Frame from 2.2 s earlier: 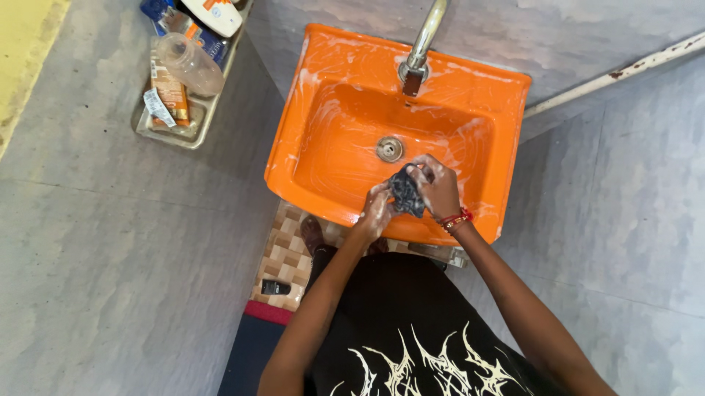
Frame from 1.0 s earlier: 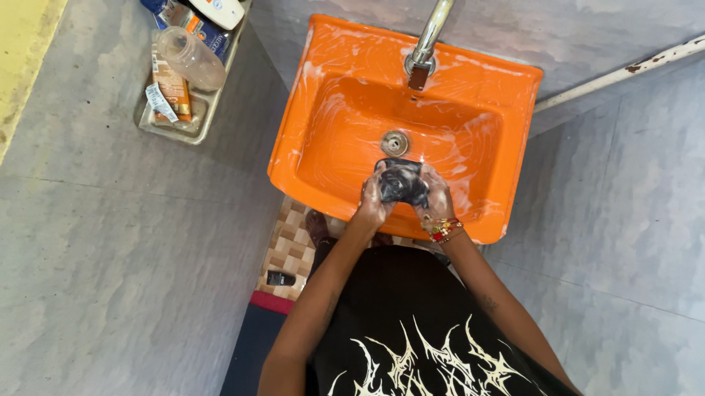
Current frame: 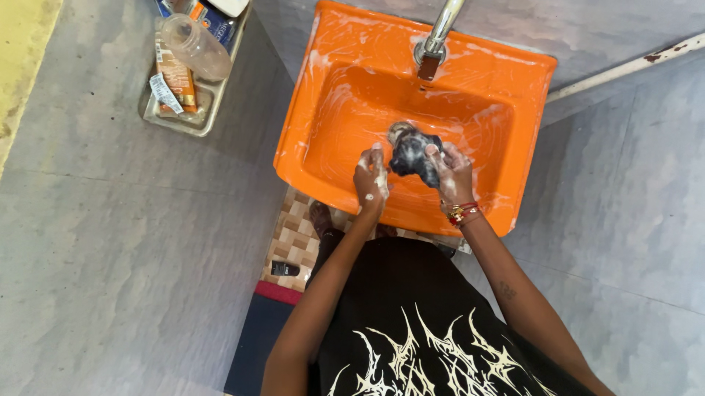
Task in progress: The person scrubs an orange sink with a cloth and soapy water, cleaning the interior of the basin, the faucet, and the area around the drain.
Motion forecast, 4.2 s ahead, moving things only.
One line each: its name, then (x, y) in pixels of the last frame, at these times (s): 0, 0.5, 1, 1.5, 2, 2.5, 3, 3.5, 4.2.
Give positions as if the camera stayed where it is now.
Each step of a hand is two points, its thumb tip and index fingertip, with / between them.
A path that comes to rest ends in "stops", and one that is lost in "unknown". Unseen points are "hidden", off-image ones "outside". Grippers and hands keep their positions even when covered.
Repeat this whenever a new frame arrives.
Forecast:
dark soapy cloth: (415, 156) (393, 180) (392, 172) (393, 180) (398, 183) (400, 163) (403, 165) (426, 157) (475, 98)
left hand: (381, 148)/(383, 151) (389, 157)/(387, 161) (383, 143)/(388, 156) (392, 150)/(393, 165) (373, 139)/(411, 155) (409, 156)/(410, 150) (373, 143)/(409, 142) (398, 128)/(429, 132) (464, 77)/(481, 90)
right hand: (432, 151)/(431, 148) (395, 193)/(403, 181) (411, 183)/(399, 168) (411, 181)/(408, 177) (402, 174)/(398, 165) (413, 147)/(414, 133) (385, 168)/(398, 149) (412, 146)/(414, 135) (461, 76)/(467, 70)

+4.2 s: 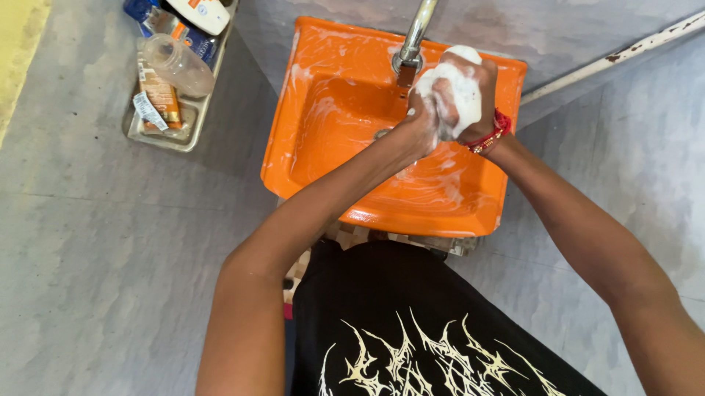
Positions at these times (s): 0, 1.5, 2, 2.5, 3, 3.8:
dark soapy cloth: (449, 101) (355, 166) (339, 189) (327, 168) (540, 146) (327, 165)
left hand: (439, 81)/(456, 93) (308, 116)/(285, 109) (304, 114)/(278, 106) (301, 115)/(277, 107) (302, 105)/(277, 98) (304, 108)/(278, 98)
right hand: (432, 82)/(438, 77) (356, 188)/(348, 169) (348, 188)/(347, 172) (318, 169)/(323, 158) (487, 136)/(507, 137) (324, 164)/(331, 149)

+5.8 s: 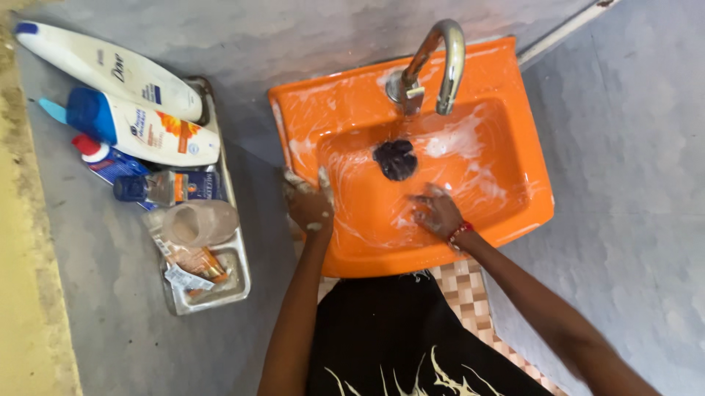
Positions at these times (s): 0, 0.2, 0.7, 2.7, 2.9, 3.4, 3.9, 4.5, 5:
dark soapy cloth: (395, 160) (395, 160) (375, 228) (419, 216) (461, 184) (466, 196) (345, 216) (413, 203) (431, 159)
left hand: (323, 167)/(286, 164) (321, 164)/(283, 163) (318, 160)/(281, 161) (320, 175)/(276, 177) (326, 196)/(283, 190) (328, 199)/(289, 196) (321, 197)/(286, 196) (323, 214)/(280, 214) (323, 226)/(286, 227)
right hand: (435, 191)/(434, 175) (426, 168)/(431, 150) (384, 240)/(369, 220) (429, 237)/(413, 224) (419, 193)/(426, 170) (453, 204)/(453, 190) (337, 226)/(338, 196) (412, 183)/(390, 181) (426, 127)/(413, 131)

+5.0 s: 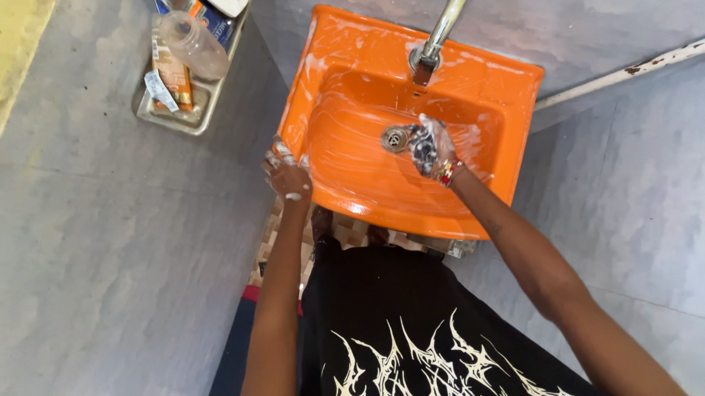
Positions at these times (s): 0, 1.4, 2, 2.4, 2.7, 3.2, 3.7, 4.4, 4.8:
dark soapy cloth: (423, 147) (452, 161) (448, 153) (359, 135) (361, 176) (339, 136) (404, 167) (432, 191) (300, 165)
left hand: (306, 157)/(275, 138) (302, 158)/(269, 154) (313, 153)/(276, 142) (316, 129)/(276, 109) (321, 83)/(286, 68) (331, 77)/(296, 67) (329, 80)/(294, 74) (319, 128)/(286, 110) (311, 135)/(278, 118)
right hand: (430, 118)/(419, 118) (454, 176)/(446, 168) (448, 162)/(440, 154) (347, 160)/(357, 131) (367, 188)/(362, 184) (337, 140)/(347, 126) (391, 167)/(403, 163) (420, 195)/(431, 180) (292, 172)/(297, 157)

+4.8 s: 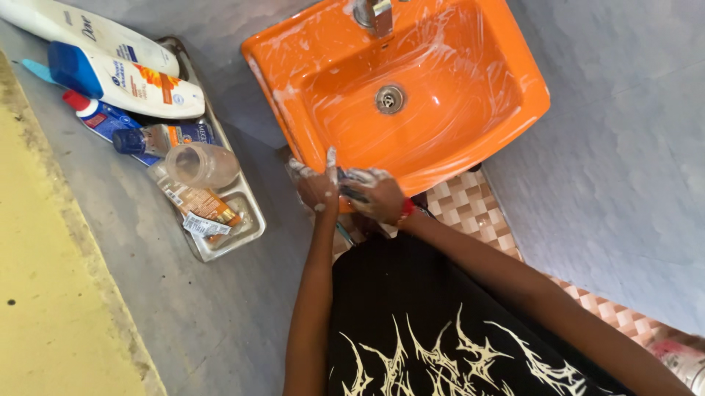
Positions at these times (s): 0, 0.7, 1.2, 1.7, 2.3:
dark soapy cloth: (351, 185) (377, 157) (389, 150) (413, 117) (420, 129)
left hand: (330, 151)/(287, 159) (330, 143)/(288, 150) (325, 153)/(285, 155) (335, 166)/(306, 164) (378, 138)/(365, 129)
right hand: (350, 196)/(344, 180) (364, 170)/(372, 163) (381, 164)/(371, 144) (410, 131)/(413, 120) (419, 144)/(416, 135)

